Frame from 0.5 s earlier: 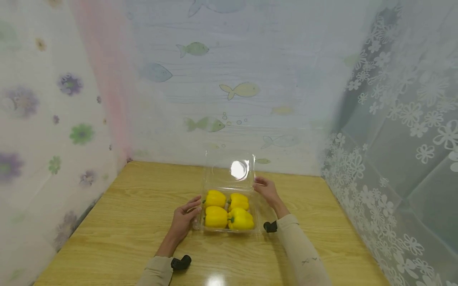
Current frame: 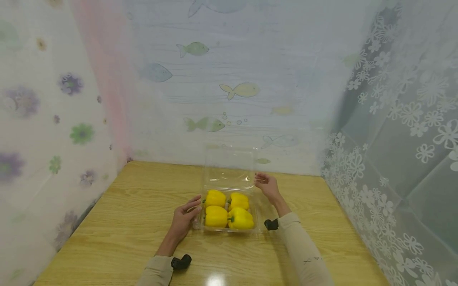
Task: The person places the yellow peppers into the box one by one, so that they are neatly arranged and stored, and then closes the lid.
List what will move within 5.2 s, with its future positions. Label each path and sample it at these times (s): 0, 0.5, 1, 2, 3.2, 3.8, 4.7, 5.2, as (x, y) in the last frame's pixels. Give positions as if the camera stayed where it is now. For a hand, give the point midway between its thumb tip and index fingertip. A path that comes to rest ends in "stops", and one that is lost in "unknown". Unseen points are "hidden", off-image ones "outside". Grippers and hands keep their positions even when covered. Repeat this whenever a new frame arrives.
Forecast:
clear plastic box with hinged lid: (229, 192) (229, 191) (229, 192) (230, 196) (229, 201) (229, 207) stops
right hand: (254, 179) (253, 177) (254, 179) (254, 184) (257, 189) (258, 193) (257, 204) (256, 216)

